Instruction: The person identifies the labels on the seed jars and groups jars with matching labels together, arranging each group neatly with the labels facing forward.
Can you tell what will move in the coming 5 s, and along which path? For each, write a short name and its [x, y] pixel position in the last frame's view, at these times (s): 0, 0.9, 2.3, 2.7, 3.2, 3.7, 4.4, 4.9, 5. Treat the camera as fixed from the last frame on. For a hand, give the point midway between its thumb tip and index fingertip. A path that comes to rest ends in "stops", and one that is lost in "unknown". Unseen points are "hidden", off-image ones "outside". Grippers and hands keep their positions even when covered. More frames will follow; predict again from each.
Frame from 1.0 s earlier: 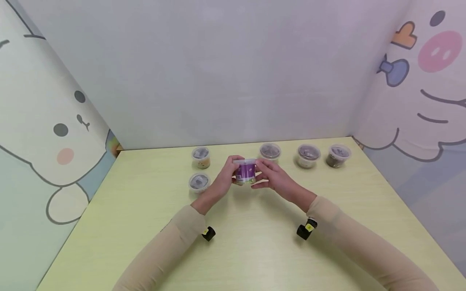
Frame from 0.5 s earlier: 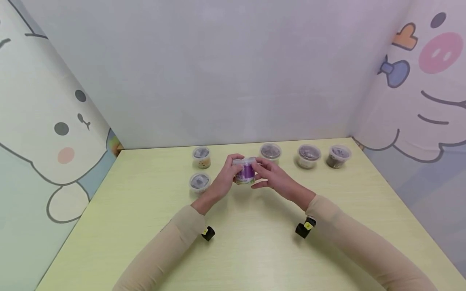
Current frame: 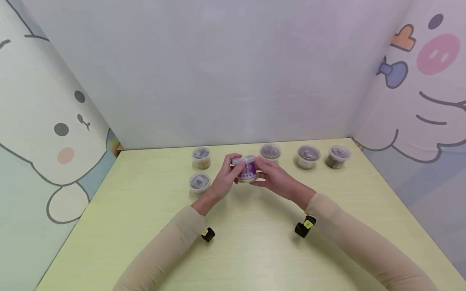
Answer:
seed jar with purple label: [246, 169] [244, 170] [229, 177] [223, 182] [222, 184] stops
left hand: [242, 160] [238, 158] [224, 176] [218, 180] [218, 184] stops
right hand: [251, 162] [250, 163] [230, 175] [223, 180] [221, 182] stops

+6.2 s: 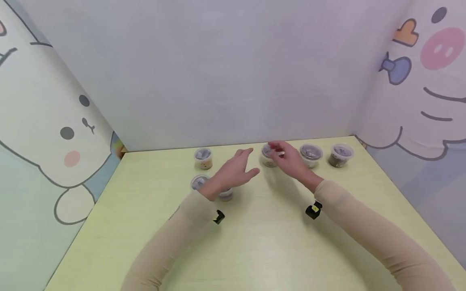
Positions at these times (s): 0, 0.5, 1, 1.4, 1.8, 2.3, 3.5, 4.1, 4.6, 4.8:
left hand: [257, 160] [267, 155] [270, 155] [269, 157] [269, 159] [270, 160] [263, 147] [252, 145] [254, 149] [253, 150]
right hand: [270, 149] [281, 148] [281, 150] [281, 150] [279, 151] [280, 151] [278, 146] [271, 149] [267, 151] [267, 151]

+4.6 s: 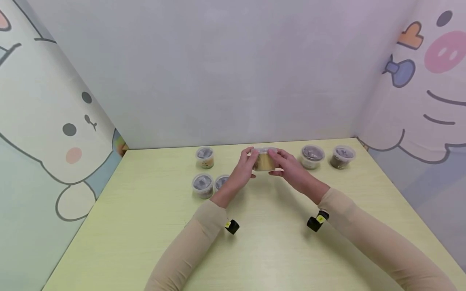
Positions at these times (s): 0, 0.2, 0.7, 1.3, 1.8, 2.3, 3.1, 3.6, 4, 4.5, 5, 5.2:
seed jar with yellow label: [264, 159] [264, 160] [265, 158] [261, 161] [260, 161] [258, 161] [243, 158] [231, 158] [228, 156] stops
left hand: [256, 149] [256, 150] [256, 151] [255, 156] [253, 153] [251, 154] [237, 150] [225, 151] stops
right hand: [270, 151] [269, 151] [271, 148] [267, 152] [267, 153] [265, 154] [251, 152] [237, 151] [233, 152] stops

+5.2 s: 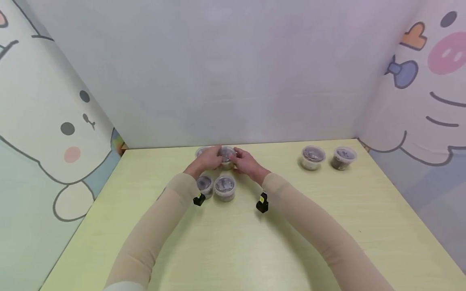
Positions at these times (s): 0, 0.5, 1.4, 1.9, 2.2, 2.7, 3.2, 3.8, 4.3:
left hand: [222, 152] [222, 152] [222, 151] [237, 155] [262, 162] [295, 159] [307, 158] stops
right hand: [231, 152] [231, 152] [232, 151] [251, 162] [286, 153] [316, 149] [321, 149] [318, 152] [318, 152]

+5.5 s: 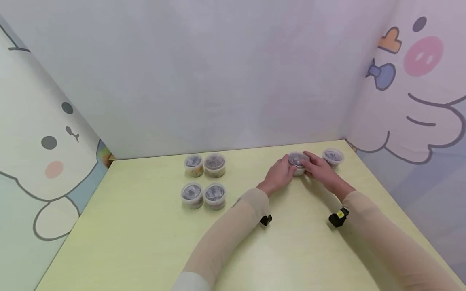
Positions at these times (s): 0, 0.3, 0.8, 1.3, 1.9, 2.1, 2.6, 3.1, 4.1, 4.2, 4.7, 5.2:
seed jar with yellow label: [297, 162] [294, 161] [282, 153] [259, 157] [244, 166] [242, 169] [241, 170] [242, 170] [240, 174] [240, 173] [238, 170] [237, 169]
left hand: [294, 161] [292, 158] [276, 149] [252, 149] [241, 161] [238, 163] [237, 163] [237, 165] [235, 173] [235, 171] [236, 166] [233, 165]
right hand: [305, 156] [305, 153] [294, 146] [271, 150] [253, 159] [250, 161] stops

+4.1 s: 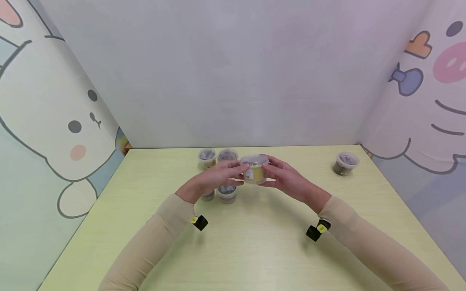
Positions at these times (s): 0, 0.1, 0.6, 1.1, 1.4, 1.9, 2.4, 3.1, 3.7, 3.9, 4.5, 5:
seed jar with yellow label: [254, 169] [254, 168] [253, 165] [252, 165] [253, 164] [254, 166] [252, 166] [252, 167] [252, 154] [251, 152] [251, 155] [250, 158]
left hand: [250, 168] [249, 166] [250, 161] [247, 160] [250, 161] [250, 161] [250, 161] [250, 162] [252, 151] [251, 151] [249, 157] [245, 162]
right hand: [261, 161] [261, 161] [260, 160] [262, 158] [261, 158] [262, 159] [259, 159] [258, 161] [260, 148] [260, 145] [256, 152] [254, 156]

